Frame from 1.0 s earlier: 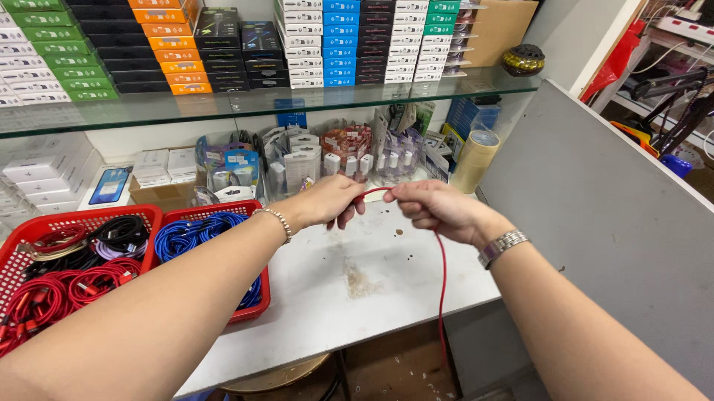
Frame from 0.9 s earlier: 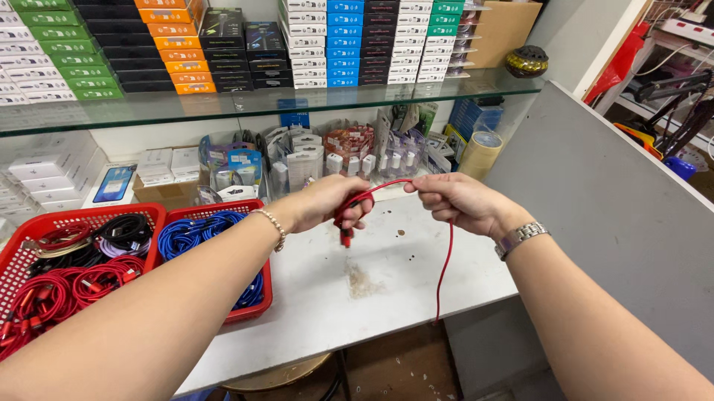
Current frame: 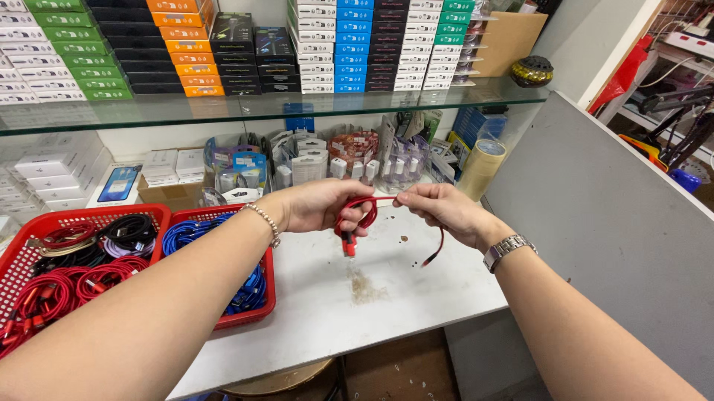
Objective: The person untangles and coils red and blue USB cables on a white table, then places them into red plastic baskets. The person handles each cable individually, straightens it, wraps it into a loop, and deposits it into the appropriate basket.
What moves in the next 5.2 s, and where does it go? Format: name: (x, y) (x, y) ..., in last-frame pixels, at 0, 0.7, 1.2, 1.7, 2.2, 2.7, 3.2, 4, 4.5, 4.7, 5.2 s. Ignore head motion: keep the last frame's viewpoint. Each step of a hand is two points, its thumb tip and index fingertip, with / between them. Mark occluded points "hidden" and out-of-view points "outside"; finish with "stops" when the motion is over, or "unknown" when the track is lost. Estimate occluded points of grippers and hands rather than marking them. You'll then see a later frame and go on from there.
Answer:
red USB cable: (359, 215) (365, 212) (381, 209) (375, 210) (373, 210) (302, 212) (170, 252) (61, 298) hidden hidden hidden
small red basket of blue cables: (218, 263) (218, 263) (218, 263) (218, 263) (218, 263) (218, 263) (218, 263) (218, 263) (219, 264) (239, 261) (348, 247)
left hand: (370, 189)/(361, 209) (372, 190)/(377, 208) (379, 210)/(379, 213) (372, 212)/(372, 210) (366, 207)/(370, 207) (290, 210)/(290, 208) (151, 259)/(150, 256) (58, 324)/(45, 310) (190, 259)/(183, 246) (204, 257)/(184, 240) (318, 239)/(304, 238)
right hand: (401, 197)/(396, 209) (381, 198)/(380, 201) (399, 200)/(390, 204) (395, 192)/(396, 190) (402, 193)/(377, 203) (322, 205)/(312, 198) (183, 243)/(179, 231) (93, 295)/(96, 280) (261, 256)/(267, 248) (284, 255)/(290, 244) (385, 245)/(386, 232)

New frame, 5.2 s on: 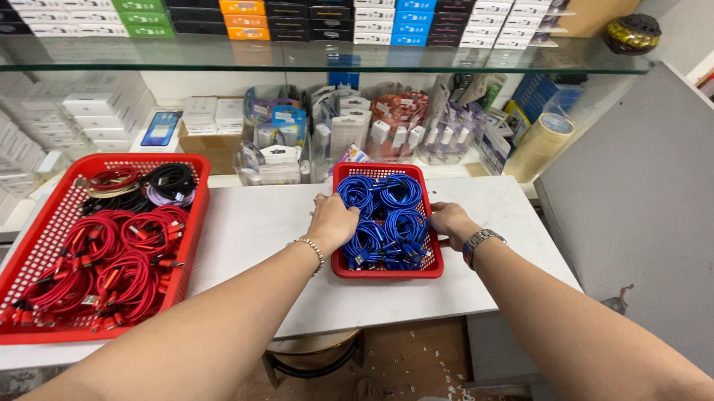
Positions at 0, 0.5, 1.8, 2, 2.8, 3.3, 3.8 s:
small red basket of blue cables: (385, 221) (401, 218) (400, 223) (401, 218) (387, 219) stops
large red basket of red and black cables: (109, 245) (109, 245) (277, 233) (273, 228) (270, 234) (259, 239) (246, 229)
left hand: (354, 209)/(339, 205) (331, 198)/(325, 189) (345, 198)/(336, 194) (343, 226)/(331, 207) (355, 195)/(348, 179) (343, 177)/(341, 165) (311, 174)/(310, 162)
right hand: (424, 222)/(425, 208) (400, 169)/(410, 158) (393, 190)/(394, 186) (441, 220)/(449, 205) (398, 201)/(398, 175) (383, 176)/(366, 164) (583, 169)/(498, 166)

